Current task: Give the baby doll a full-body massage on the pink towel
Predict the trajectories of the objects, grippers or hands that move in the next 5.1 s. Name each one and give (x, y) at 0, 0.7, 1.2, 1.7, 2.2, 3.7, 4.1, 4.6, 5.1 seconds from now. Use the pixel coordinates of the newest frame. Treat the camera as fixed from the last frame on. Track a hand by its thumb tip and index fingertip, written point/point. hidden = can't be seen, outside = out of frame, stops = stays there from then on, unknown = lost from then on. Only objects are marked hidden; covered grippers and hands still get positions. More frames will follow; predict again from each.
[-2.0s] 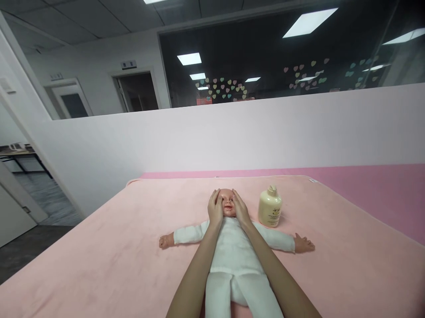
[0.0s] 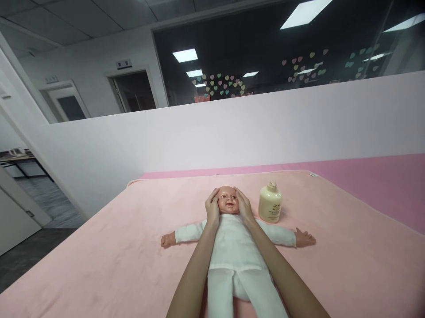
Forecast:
left hand: (218, 196)/(219, 189) (217, 196)/(219, 189) (223, 193)/(222, 187) (220, 193)/(223, 186) (219, 194)/(222, 187) (219, 199)/(221, 191) (228, 210)/(220, 193) (223, 206)/(220, 193) (225, 207)/(218, 193)

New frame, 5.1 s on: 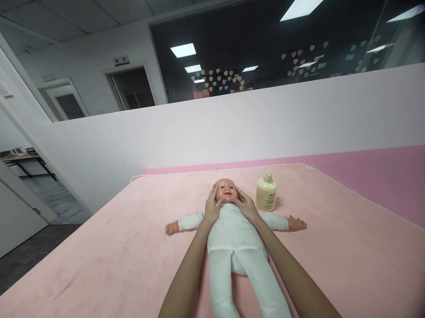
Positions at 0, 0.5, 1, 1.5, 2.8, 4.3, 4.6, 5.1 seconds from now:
left hand: (224, 197)/(218, 185) (223, 196)/(218, 185) (220, 195)/(218, 185) (225, 197)/(218, 185) (220, 194)/(219, 185) (232, 179)/(240, 180) (284, 210)/(299, 218) (260, 184)/(274, 183)
right hand: (231, 198)/(235, 186) (234, 195)/(235, 186) (236, 193)/(235, 186) (232, 197)/(235, 186) (237, 193)/(235, 187) (290, 171)/(286, 162) (298, 169)/(298, 165) (298, 167)/(293, 162)

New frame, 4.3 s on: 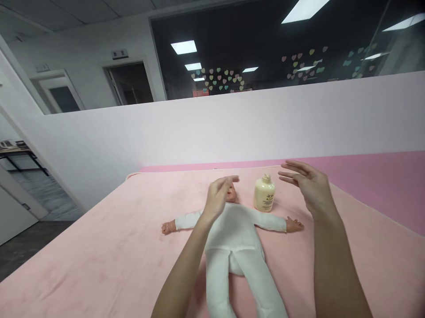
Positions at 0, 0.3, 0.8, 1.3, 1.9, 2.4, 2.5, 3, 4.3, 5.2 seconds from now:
left hand: (232, 179)/(239, 180) (284, 211)/(298, 219) (259, 185)/(273, 184) (253, 172)/(272, 176) (251, 236)/(255, 231) (233, 224)/(220, 207) (227, 226)/(220, 208) (216, 220)/(213, 209) (218, 222)/(216, 210) (237, 239)/(244, 227)
right hand: (289, 172)/(286, 163) (298, 170)/(297, 167) (298, 169)/(292, 163) (275, 182)/(263, 174) (280, 172)/(268, 164) (234, 217)/(220, 217) (232, 230)/(218, 230) (225, 233)/(218, 219) (228, 234)/(216, 228) (245, 213)/(239, 218)

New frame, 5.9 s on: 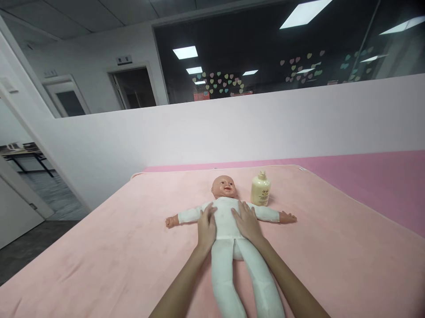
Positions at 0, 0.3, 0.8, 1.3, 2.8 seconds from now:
left hand: (214, 216)/(213, 204) (232, 232)/(245, 233) (226, 219)/(223, 205) (219, 209)/(209, 201) (183, 212)/(178, 205)
right hand: (231, 212)/(237, 202) (243, 206)/(239, 202) (232, 225)/(228, 228) (234, 211)/(243, 201) (282, 209)/(285, 209)

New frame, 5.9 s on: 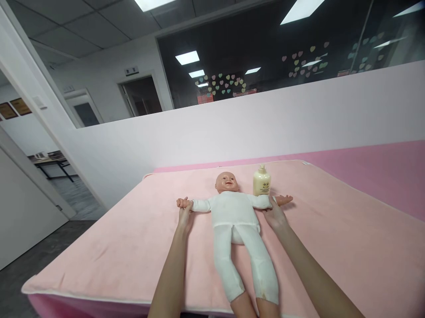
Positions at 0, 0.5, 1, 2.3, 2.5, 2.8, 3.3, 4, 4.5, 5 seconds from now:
left hand: (192, 201)/(188, 196) (194, 202)/(190, 198) (194, 202)/(191, 199) (198, 200)/(195, 198) (197, 200)/(195, 199) (198, 201)/(195, 199) (200, 202)/(195, 200) (199, 200)/(196, 200) (198, 199)/(196, 201) (200, 200)/(198, 203)

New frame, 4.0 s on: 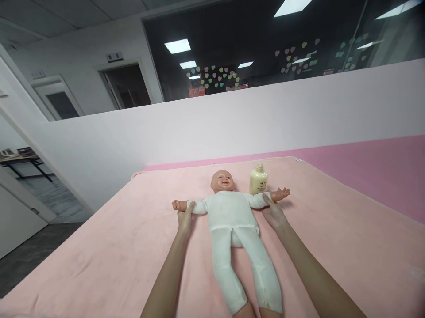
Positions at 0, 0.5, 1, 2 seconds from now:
right hand: (263, 194)/(279, 187) (266, 192)/(275, 184) (265, 192)/(267, 186) (271, 192)/(267, 189)

